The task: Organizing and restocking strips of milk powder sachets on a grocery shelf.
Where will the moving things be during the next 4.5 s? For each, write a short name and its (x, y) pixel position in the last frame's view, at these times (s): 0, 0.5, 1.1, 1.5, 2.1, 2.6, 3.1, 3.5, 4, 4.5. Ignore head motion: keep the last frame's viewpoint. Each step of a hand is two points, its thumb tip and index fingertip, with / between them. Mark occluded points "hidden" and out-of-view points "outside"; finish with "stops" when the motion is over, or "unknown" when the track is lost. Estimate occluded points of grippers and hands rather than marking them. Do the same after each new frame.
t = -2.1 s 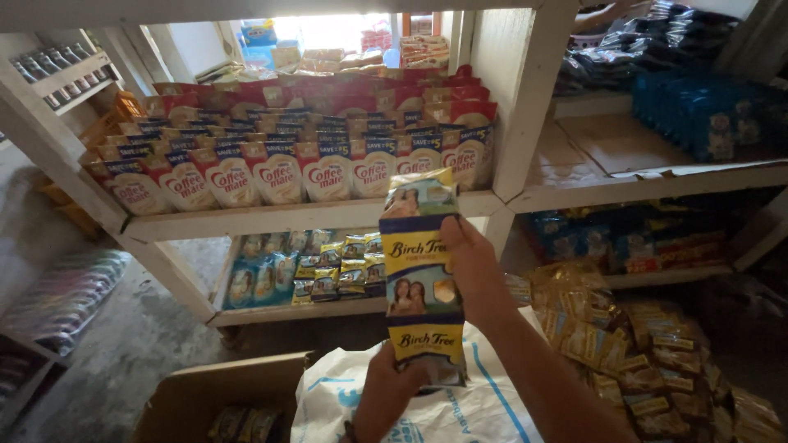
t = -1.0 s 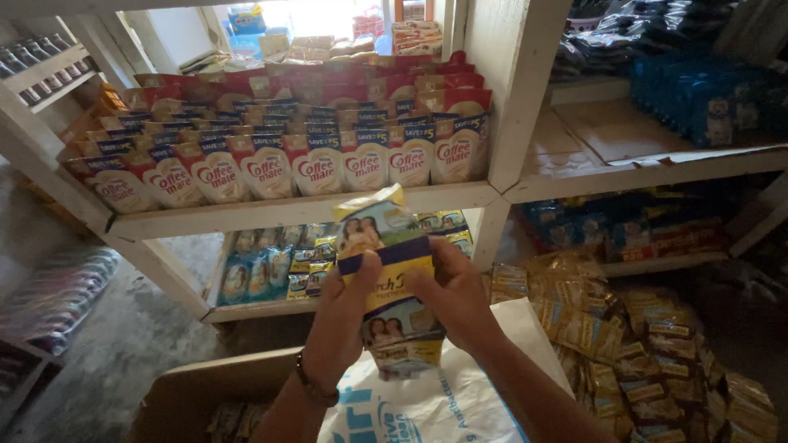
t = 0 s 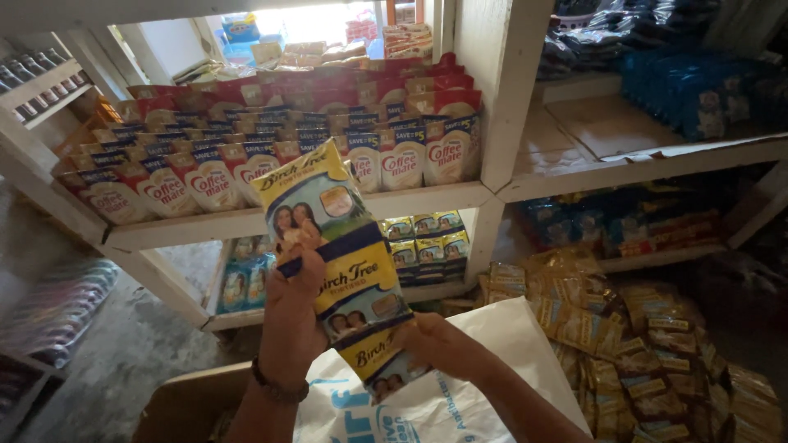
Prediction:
yellow and blue Birch Tree sachet strip: (346, 269) (347, 267) (357, 267) (351, 278) (357, 291) (365, 301) (411, 282) (436, 219) (430, 211) (428, 207)
left hand: (315, 253)/(330, 260) (314, 254)/(330, 249) (328, 253)/(341, 251) (316, 267)/(331, 255) (348, 302)/(361, 294) (356, 315)/(368, 302) (397, 336)/(409, 344) (421, 367)/(431, 340) (401, 340)/(411, 262) (435, 304)/(429, 274)
right hand: (400, 336)/(391, 346) (404, 337)/(386, 341) (392, 373)/(383, 344) (394, 396)/(382, 359) (393, 312)/(397, 285) (390, 303)/(388, 291) (421, 195)/(414, 187) (503, 52)/(497, 49) (495, 14)/(482, 23) (469, 27)/(461, 37)

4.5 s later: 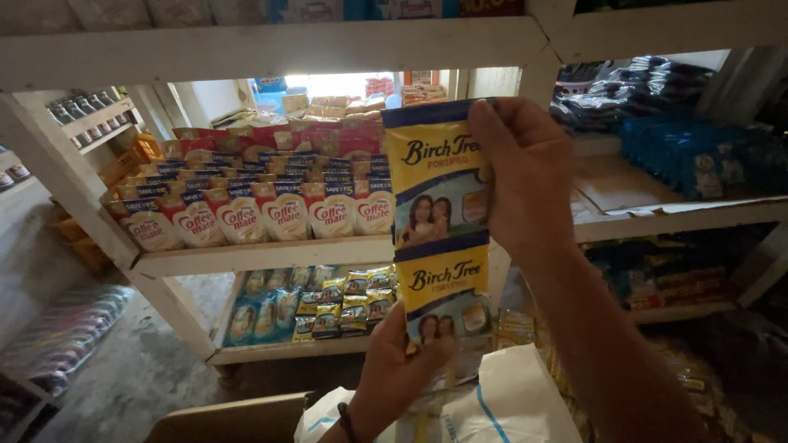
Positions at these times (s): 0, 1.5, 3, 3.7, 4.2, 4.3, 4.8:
yellow and blue Birch Tree sachet strip: (443, 256) (436, 272) (414, 357) (440, 373) (408, 301) (400, 300) (389, 302)
left hand: (446, 348)/(441, 319) (441, 425)/(447, 401) (414, 383)/(416, 361) (430, 409)/(432, 374) (412, 327)/(397, 282) (406, 314)/(397, 278) (373, 273)/(369, 259)
right hand: (482, 114)/(475, 121) (463, 131)/(459, 132) (494, 414)/(481, 423) (447, 330)/(443, 318) (413, 284)/(421, 229) (402, 278)/(414, 226) (401, 233)/(396, 199)

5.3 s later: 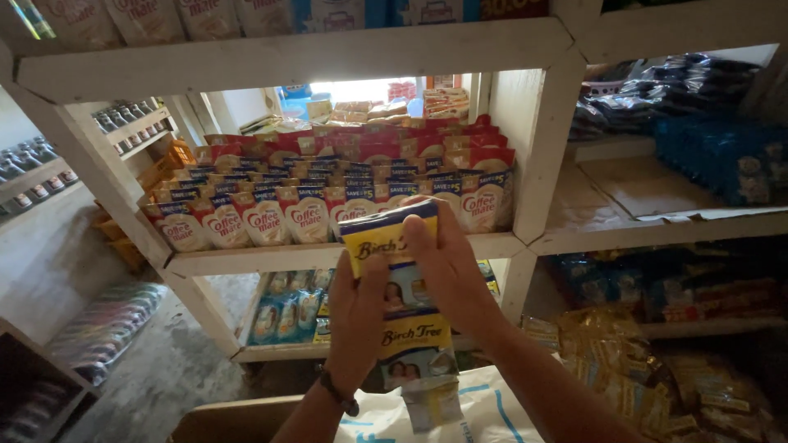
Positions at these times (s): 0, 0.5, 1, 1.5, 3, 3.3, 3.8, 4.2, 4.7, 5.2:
yellow and blue Birch Tree sachet strip: (404, 308) (391, 293) (376, 285) (362, 294) (344, 345) (356, 344) (342, 367) (351, 379) (375, 441) outside
left hand: (377, 260)/(384, 261) (388, 275)/(371, 249) (369, 259)/(351, 232) (350, 265)/(339, 248) (327, 339)/(328, 306) (348, 345)/(345, 319) (310, 333)/(325, 328) (319, 335)/(320, 324) (306, 415)/(352, 404) (358, 425)/(393, 422)
right hand: (412, 227)/(399, 216) (402, 251)/(407, 206) (380, 325)/(390, 286) (391, 383)/(388, 324) (389, 311)/(369, 291) (359, 269)/(349, 233) (374, 439)/(371, 341) (366, 437)/(379, 363) outside/(385, 433) outside

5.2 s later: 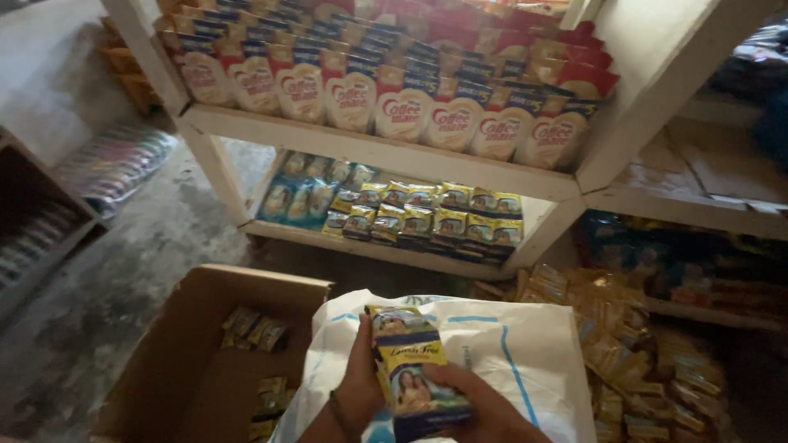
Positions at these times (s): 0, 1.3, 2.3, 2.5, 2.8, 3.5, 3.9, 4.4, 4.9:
yellow and blue Birch Tree sachet strip: (412, 367) (395, 362) (422, 348) (439, 332) (445, 342) (471, 236) (521, 153) (497, 157) (490, 151)
left hand: (364, 324)/(400, 328) (365, 329)/(399, 332) (419, 313)/(401, 284) (404, 318)/(412, 301) (445, 375)/(429, 333) (459, 285)/(445, 256) (487, 138)/(465, 120) (494, 150)/(477, 123) (470, 152)/(467, 133)
right hand: (431, 369)/(409, 371) (433, 380)/(425, 355) (431, 307)/(442, 277) (462, 289)/(471, 257) (461, 281)/(464, 259) (502, 185)/(503, 161) (556, 65)/(589, 30) (561, 77)/(591, 8) (560, 115)/(574, 53)

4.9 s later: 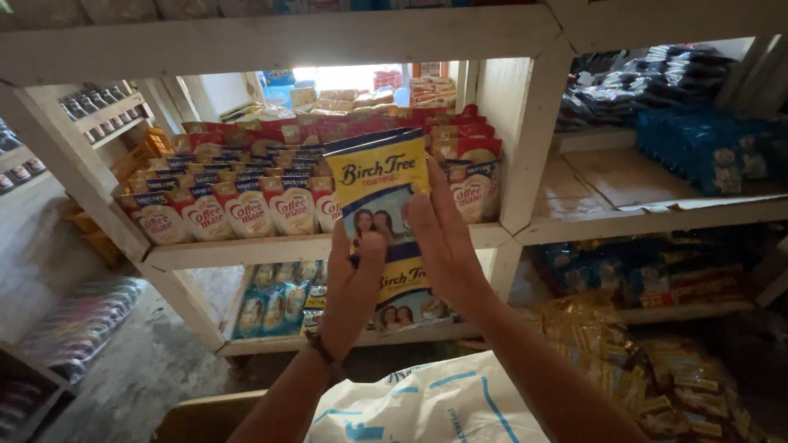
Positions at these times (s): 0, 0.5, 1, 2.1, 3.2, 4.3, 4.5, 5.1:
yellow and blue Birch Tree sachet strip: (389, 234) (390, 226) (375, 229) (387, 255) (392, 237) (385, 253) (388, 265) (392, 291)
left hand: (377, 237)/(374, 223) (361, 228)/(368, 198) (350, 168)/(352, 164) (353, 172)/(367, 203) (355, 142)/(369, 158) (383, 245)/(379, 236) (392, 254)/(390, 249) (376, 276)/(384, 273)
right hand: (420, 201)/(425, 156) (410, 207)/(419, 147) (382, 207)/(394, 167) (421, 203)/(400, 217) (416, 213)/(427, 203) (386, 222)/(401, 215) (391, 220)/(383, 191) (359, 245)/(346, 226)

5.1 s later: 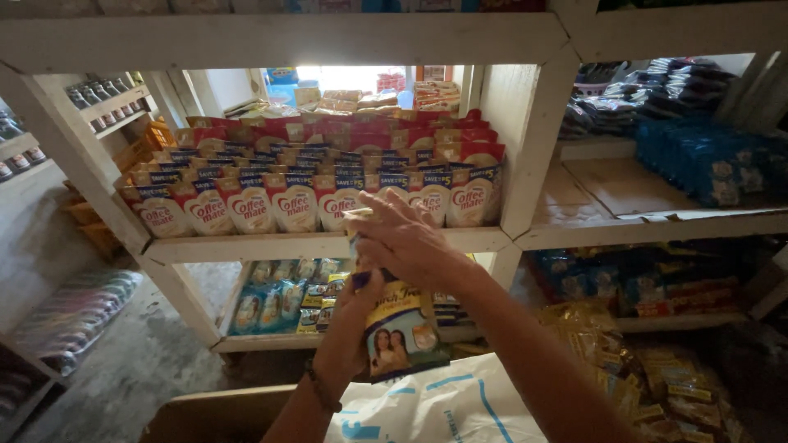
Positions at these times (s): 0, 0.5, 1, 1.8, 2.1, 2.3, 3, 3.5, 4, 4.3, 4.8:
yellow and blue Birch Tree sachet strip: (394, 295) (361, 269) (360, 266) (371, 270) (369, 270) (379, 269) (404, 359) (406, 356) (399, 334) (387, 298) (384, 300)
left hand: (379, 279)/(387, 276) (336, 254)/(359, 252) (339, 254)/(359, 258) (350, 265)/(362, 258) (354, 271)/(365, 264) (365, 264)/(373, 250) (384, 322)/(406, 337) (397, 354)/(400, 346) (386, 325)/(391, 327) (382, 285)/(379, 289) (366, 278)/(369, 276)
right hand: (364, 248)/(350, 229) (376, 282)/(380, 227) (356, 348)/(372, 279) (404, 301)/(402, 262) (397, 310)/(405, 260) (405, 300)/(395, 290) (414, 340)/(406, 353) (425, 334)/(411, 346) (415, 318)/(407, 328) (396, 291)/(396, 296) (394, 293)/(398, 289)

